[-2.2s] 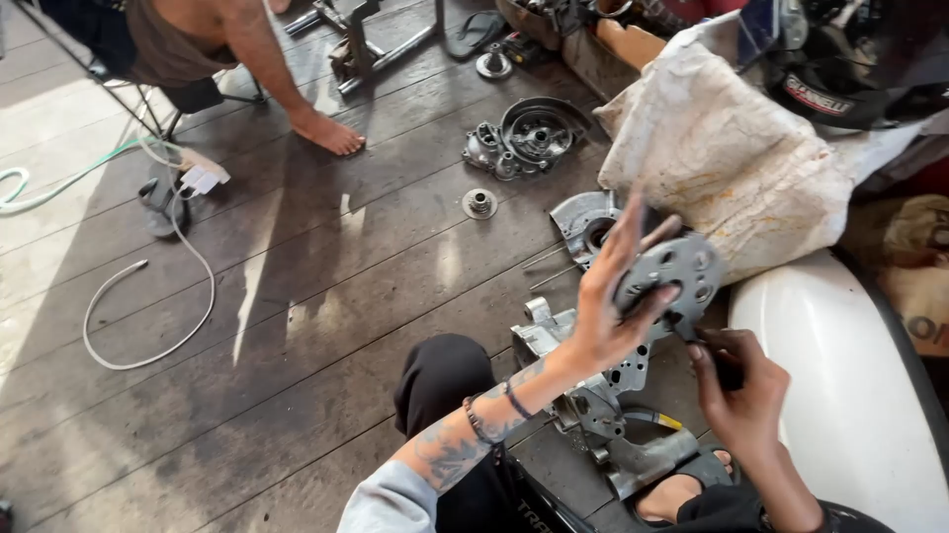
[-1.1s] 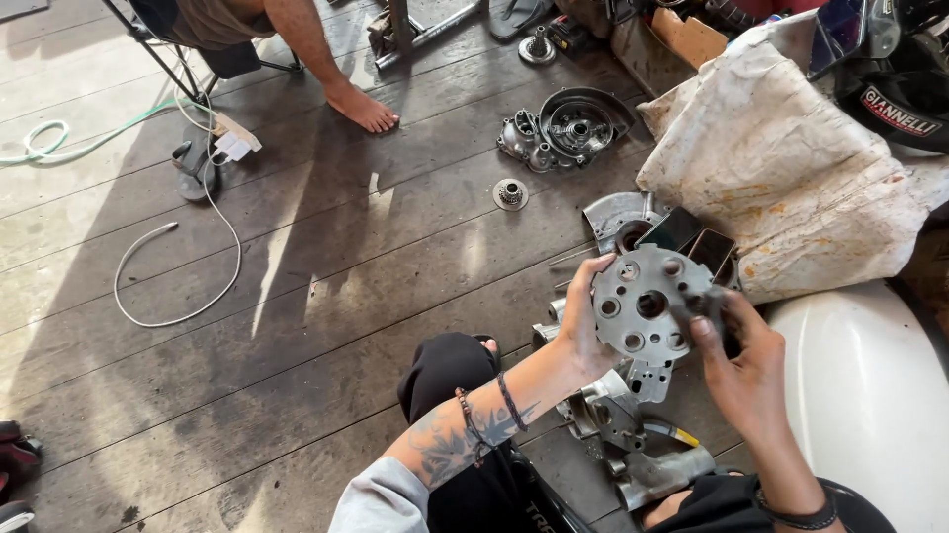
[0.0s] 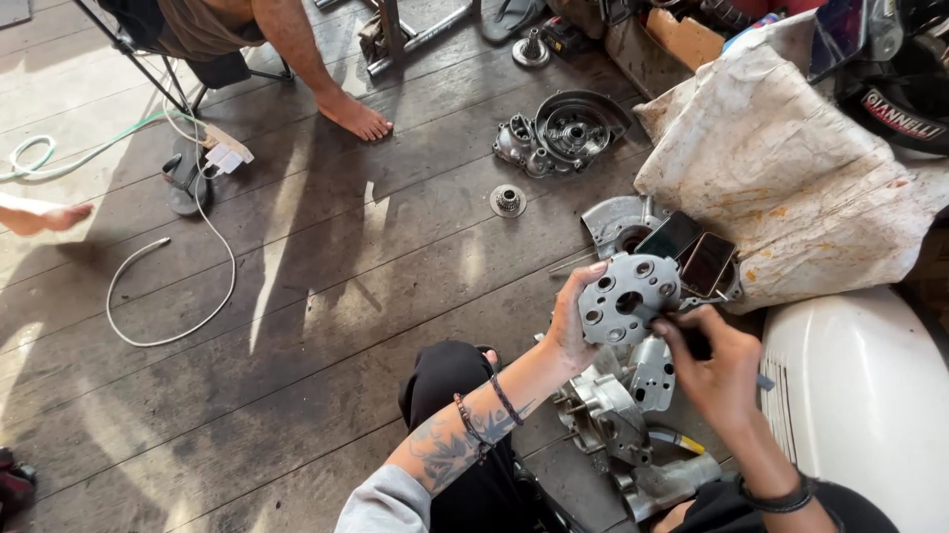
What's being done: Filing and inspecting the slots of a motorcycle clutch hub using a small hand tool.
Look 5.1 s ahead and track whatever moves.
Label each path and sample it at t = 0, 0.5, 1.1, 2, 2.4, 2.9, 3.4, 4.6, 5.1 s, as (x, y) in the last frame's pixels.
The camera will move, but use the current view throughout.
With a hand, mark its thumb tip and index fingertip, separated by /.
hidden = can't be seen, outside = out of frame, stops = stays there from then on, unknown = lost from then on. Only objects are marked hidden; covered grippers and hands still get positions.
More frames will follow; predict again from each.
round grey metal clutch hub with holes: (629, 301) (638, 303) (648, 307) (643, 304) (649, 307) stops
small flat hand file with dark grip: (697, 342) (696, 362) (718, 355) (711, 358) (721, 356) (717, 361) (690, 372) (696, 374) (727, 365)
left hand: (608, 255)/(633, 266) (610, 272)/(639, 266) (618, 271)/(653, 279) (617, 260)/(642, 262) (622, 264)/(650, 273) (625, 266)/(654, 277) (621, 271)/(648, 279) stops
right hand: (652, 326)/(673, 326) (656, 350)/(672, 346) (680, 338)/(695, 339) (674, 340)/(691, 344) (685, 335)/(702, 342) (674, 342)/(691, 348) (653, 353)/(671, 359) (659, 360)/(677, 366) (690, 347)/(706, 352)

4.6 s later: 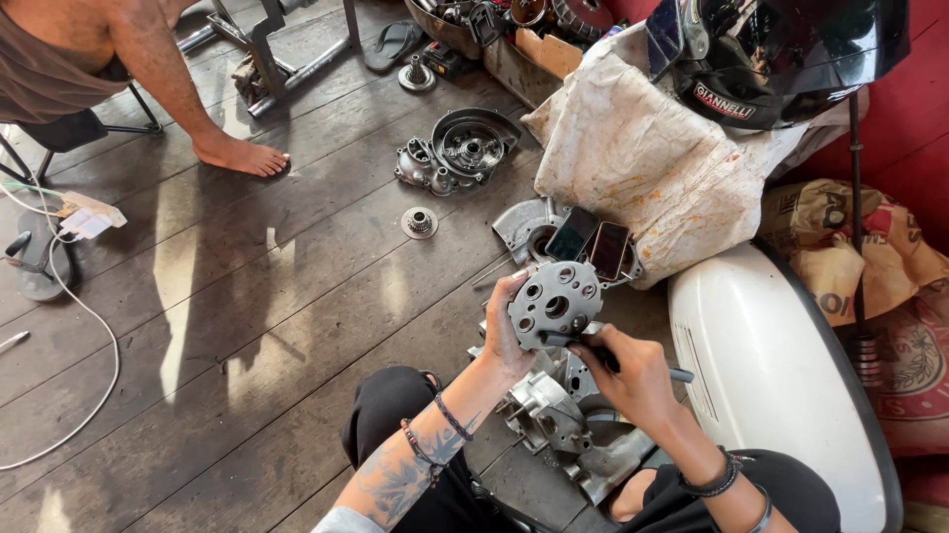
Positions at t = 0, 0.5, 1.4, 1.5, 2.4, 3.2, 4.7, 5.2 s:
round grey metal clutch hub with holes: (556, 305) (557, 305) (562, 308) (564, 307) (552, 299) (531, 288) (526, 293) (494, 291)
small flat hand file with dark grip: (608, 355) (631, 341) (620, 350) (616, 355) (591, 349) (568, 330) (577, 322) (539, 343)
left hand: (522, 271)/(549, 275) (522, 268)/(546, 271) (530, 272)/(552, 269) (534, 280)/(552, 275) (524, 269)/(558, 269) (499, 263)/(526, 268) (494, 264)/(519, 261) (468, 269)/(490, 258)
right hand: (574, 349)/(591, 352) (598, 331)/(612, 333) (588, 340)/(606, 343) (576, 351)/(598, 340) (557, 345)/(579, 339) (532, 325)/(544, 316) (543, 318)/(552, 295) (509, 343)/(531, 336)

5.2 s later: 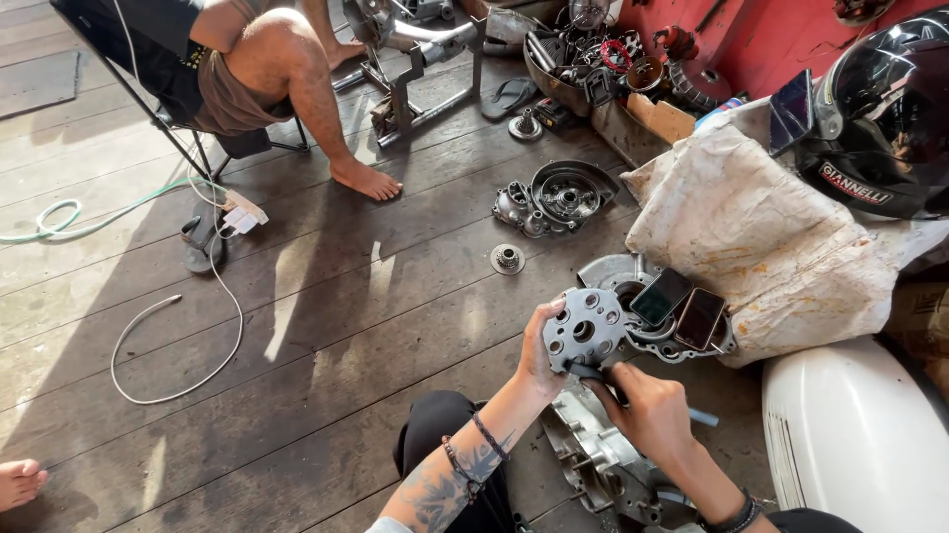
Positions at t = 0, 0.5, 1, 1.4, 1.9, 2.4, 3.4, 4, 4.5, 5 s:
round grey metal clutch hub with holes: (583, 330) (648, 345) (651, 346) (623, 344) (641, 343) (647, 350) (638, 353) stops
small flat hand file with dark grip: (620, 389) (711, 400) (725, 377) (698, 362) (729, 361) (721, 368) (725, 363) (736, 362) (722, 367) (711, 363)
left hand: (561, 305)/(583, 299) (624, 313)/(651, 326) (636, 318)/(662, 322) (620, 328)/(613, 309) (637, 328)/(639, 307) (648, 339)/(649, 322) (636, 344)/(636, 323) (634, 351)/(632, 327) (641, 352)/(637, 330) (640, 339)/(641, 322)
right hand: (589, 384)/(612, 381) (675, 390)/(697, 386) (692, 375)/(708, 363) (656, 370)/(676, 356) (685, 363)/(702, 357) (678, 374)/(700, 366) (675, 370)/(702, 362) (682, 363)/(714, 355) (671, 372)/(702, 361) (662, 368)/(691, 354)

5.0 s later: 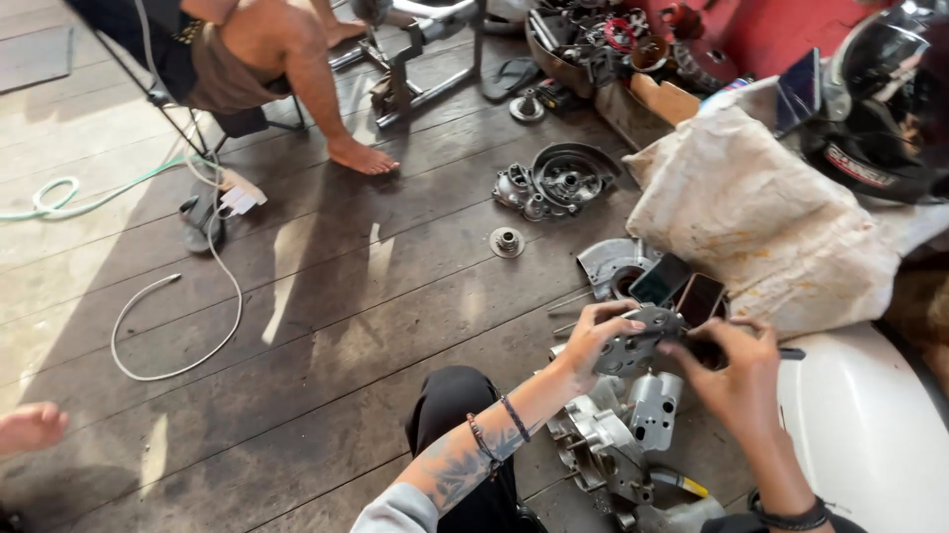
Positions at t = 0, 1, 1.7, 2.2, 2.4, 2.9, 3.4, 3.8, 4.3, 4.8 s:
round grey metal clutch hub with holes: (635, 341) (477, 313) (537, 503) outside (563, 519) (612, 473) (600, 472) (616, 524) outside outside
small flat hand file with dark grip: (709, 349) (699, 382) outside outside outside (645, 483) (625, 511) outside outside outside
left hand: (638, 325)/(639, 308) (456, 301)/(433, 236) (504, 495)/(540, 443) outside/(567, 496) (567, 525)/(578, 473) (606, 499)/(616, 439) (609, 480)/(612, 427) (618, 531)/(629, 483) outside/(651, 522) outside/(622, 496)
right hand: (660, 355)/(689, 341) (679, 387)/(686, 343) outside/(689, 524) outside/(597, 497) outside/(599, 490) (629, 476)/(642, 441) (608, 512)/(617, 473) outside/(632, 518) outside/(666, 526) outside/(627, 514)

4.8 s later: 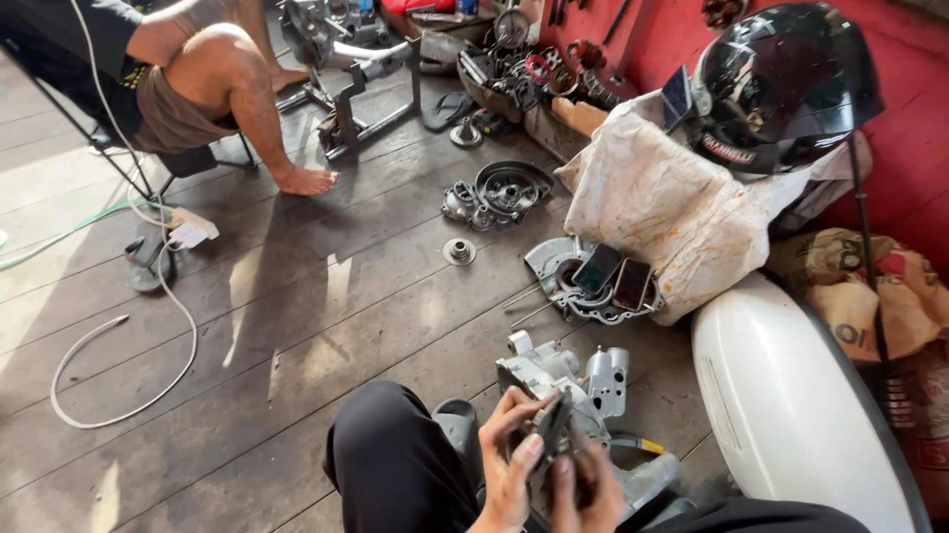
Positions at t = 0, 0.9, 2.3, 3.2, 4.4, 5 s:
round grey metal clutch hub with holes: (550, 434) (569, 341) (509, 368) (510, 378) stops
small flat hand file with dark grip: (578, 471) (584, 409) (517, 431) (527, 411) (542, 447) (552, 431)
left hand: (536, 435)/(558, 394) (558, 340)/(580, 300) (464, 366)/(494, 359) (482, 343)/(500, 309) (485, 361)/(511, 322) (510, 344)/(512, 321)
right hand: (561, 457)/(573, 430) (572, 406)/(580, 377) (503, 436)/(500, 405) (519, 413)/(501, 388) (526, 436)/(507, 412) (542, 429)/(527, 406)

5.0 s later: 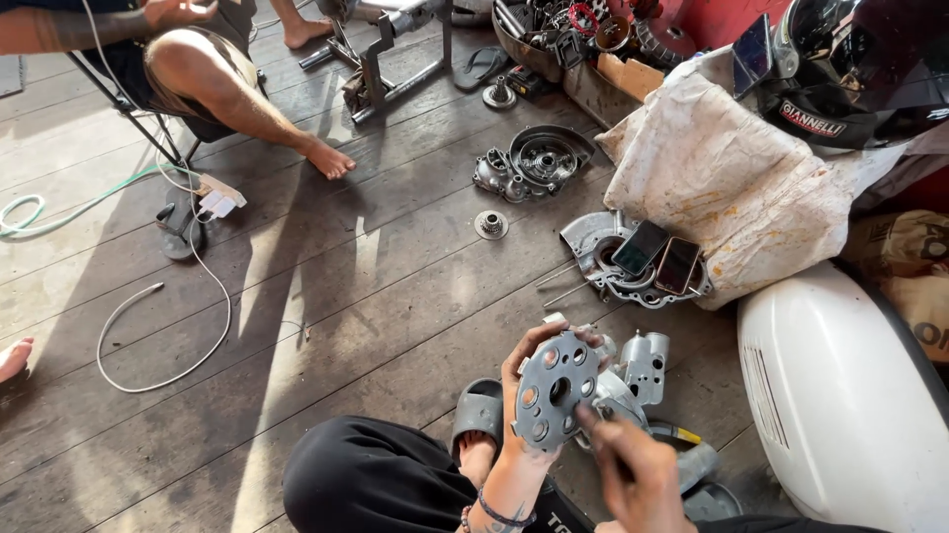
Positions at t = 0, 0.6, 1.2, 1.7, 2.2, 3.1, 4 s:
round grey metal clutch hub with holes: (558, 391) (559, 392) (558, 392) (553, 385) (569, 387) (567, 379) (540, 373)
small flat hand file with dark grip: (605, 444) (596, 445) (599, 453) (587, 461) (605, 462) (596, 457) (585, 442)
left hand: (564, 351)/(566, 326) (571, 352)/(574, 331) (566, 354)/(570, 332) (552, 344)/(562, 325) (555, 381)/(587, 330) (578, 339)/(583, 322) (538, 337)/(545, 317)
right hand: (593, 440)/(577, 415) (590, 444)/(574, 426) (590, 449)/(571, 418) (586, 456)/(557, 424) (588, 452)/(574, 456) (580, 455)/(567, 439) (569, 435)/(551, 417)

